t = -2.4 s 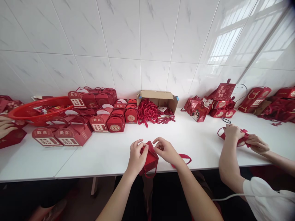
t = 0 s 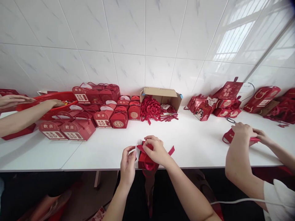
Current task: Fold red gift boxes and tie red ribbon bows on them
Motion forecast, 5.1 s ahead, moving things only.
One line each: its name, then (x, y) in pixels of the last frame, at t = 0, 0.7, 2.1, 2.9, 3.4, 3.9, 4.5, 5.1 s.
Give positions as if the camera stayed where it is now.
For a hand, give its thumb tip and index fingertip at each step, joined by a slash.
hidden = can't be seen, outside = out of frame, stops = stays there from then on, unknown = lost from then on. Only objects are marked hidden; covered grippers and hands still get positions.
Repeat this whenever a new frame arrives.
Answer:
red satin ribbon: (150, 161) (151, 162) (149, 148) (149, 149) (149, 149) (152, 150) stops
left hand: (135, 151)/(135, 148) (138, 145)/(140, 145) (136, 158)/(138, 152) (135, 148)/(137, 147) (133, 149)/(135, 150) (140, 147)/(145, 149) (132, 144)/(134, 148) (121, 147)/(123, 148)
right hand: (145, 147)/(143, 150) (144, 148)/(143, 151) (163, 156)/(162, 148) (165, 148)/(166, 150) (164, 147)/(169, 153) (165, 147)/(170, 153) (166, 148)/(170, 151) (178, 148)/(177, 148)

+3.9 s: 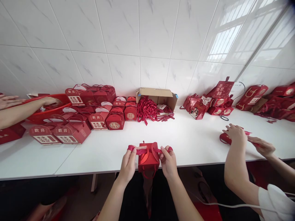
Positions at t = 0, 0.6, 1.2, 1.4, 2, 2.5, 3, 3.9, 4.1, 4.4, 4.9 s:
red satin ribbon: (149, 150) (149, 150) (150, 149) (150, 147) (150, 145) (151, 147) (151, 148) (150, 132) (149, 132) (151, 130) (152, 150)
left hand: (136, 148)/(142, 150) (128, 145)/(130, 149) (117, 149)/(119, 149) (111, 140)/(116, 142) (140, 117)/(144, 114) (142, 119)/(144, 114) (143, 115)/(147, 114) (150, 126)/(149, 116) (149, 124)/(149, 116) (140, 128)/(136, 116) (124, 151)/(125, 148)
right hand: (162, 147)/(167, 152) (162, 148)/(167, 151) (174, 147)/(173, 147) (180, 140)/(178, 139) (166, 121)/(163, 123) (169, 119)/(167, 118) (170, 116)/(167, 118) (159, 130)/(151, 132) (160, 128)/(150, 130) (172, 129)/(167, 127) (186, 150)/(187, 146)

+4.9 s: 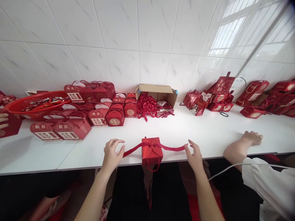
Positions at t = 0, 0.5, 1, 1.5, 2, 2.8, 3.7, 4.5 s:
red satin ribbon: (152, 145) (152, 146) (153, 146) (152, 145) (158, 143) (150, 144) (150, 138) (149, 143)
left hand: (124, 146)/(125, 144) (148, 147)/(144, 142) (149, 148)/(144, 150) (147, 149)/(137, 148) (153, 142)/(154, 136) (145, 141)/(141, 144) (151, 129)/(150, 128) (149, 143)/(148, 144)
right hand: (186, 145)/(186, 141) (158, 148)/(153, 141) (160, 143)/(164, 151) (164, 142)/(166, 150) (166, 144)/(163, 147) (155, 142)/(151, 144) (151, 141)/(150, 147) (153, 143)/(149, 141)

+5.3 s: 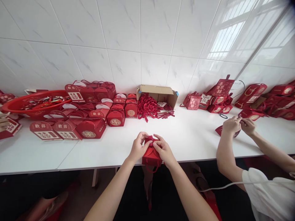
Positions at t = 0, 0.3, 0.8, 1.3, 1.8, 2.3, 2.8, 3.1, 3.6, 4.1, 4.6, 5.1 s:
red satin ribbon: (150, 141) (152, 141) (152, 144) (151, 145) (152, 146) (148, 148) (147, 151) (147, 151) (149, 152) (149, 152) (148, 152) (148, 147)
left hand: (149, 141)/(148, 139) (151, 145)/(152, 143) (149, 145)/(151, 143) (148, 146)/(151, 144) (147, 146)/(151, 144) (148, 145)/(150, 145) (148, 140)/(149, 142) (148, 142)/(147, 144) (149, 149)/(147, 147) (149, 147)/(148, 147) (149, 149)/(145, 148) (153, 145)/(151, 148)
right hand: (152, 143)/(149, 146) (153, 142)/(149, 145) (159, 146)/(155, 140) (157, 145)/(156, 146) (156, 141)/(153, 135) (158, 147)/(147, 149) (156, 154)/(145, 153) (156, 154)/(145, 153) (156, 150)/(148, 155) (157, 149)/(149, 155) (156, 150)/(148, 156) (157, 148)/(151, 155)

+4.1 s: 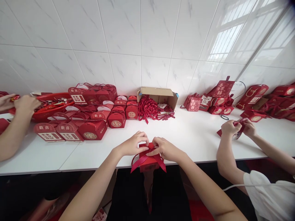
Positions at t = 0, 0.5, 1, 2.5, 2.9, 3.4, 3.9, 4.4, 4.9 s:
small red gift box with cord handle: (149, 158) (150, 158) (150, 158) (150, 158) (150, 158) (150, 158) (196, 121) (205, 111) (205, 111)
red satin ribbon: (148, 153) (148, 153) (148, 148) (150, 151) (151, 151) (149, 151) (196, 116) (205, 107) (205, 107)
red gift box with gold emblem: (93, 130) (93, 130) (93, 130) (93, 130) (93, 130) (93, 130) (93, 130) (96, 130) (136, 147)
left hand: (148, 148)/(148, 149) (149, 150)/(145, 149) (152, 146)/(150, 149) (153, 150)/(148, 150) (152, 151)/(148, 150) (149, 148)/(145, 141) (101, 133)/(79, 130) (101, 134)/(87, 130) (132, 156)/(126, 142)
right hand: (156, 150)/(148, 156) (156, 151)/(148, 157) (157, 149)/(151, 156) (158, 141)/(160, 141) (158, 141)/(165, 144) (156, 174)/(153, 143) (186, 140)/(194, 134) (163, 140)/(161, 135) (157, 124)/(156, 119)

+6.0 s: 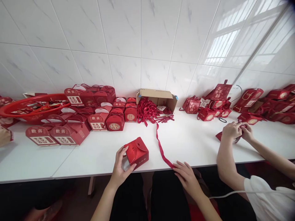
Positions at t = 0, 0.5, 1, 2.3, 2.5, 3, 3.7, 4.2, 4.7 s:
red gift box with gold emblem: (137, 153) (141, 153) (144, 151) (147, 156) (146, 156) (145, 156) (145, 157) (147, 158) (147, 159)
red satin ribbon: (161, 149) (172, 147) (181, 155) (170, 141) (171, 142) (163, 141) (146, 161) (146, 164) (147, 165)
left hand: (133, 162)/(127, 147) (136, 162)/(133, 145) (141, 152)/(144, 145) (146, 148)/(148, 147) (145, 146)/(147, 146) (142, 151)/(142, 147) (137, 150)/(135, 146) stops
right hand: (177, 174)/(172, 170) (199, 161)/(199, 161) (216, 155)/(221, 153) (151, 145)/(154, 142) (149, 144)/(150, 140) (173, 132)/(171, 134) (147, 143)/(147, 149) (141, 146)/(140, 152) (142, 148)/(142, 153)

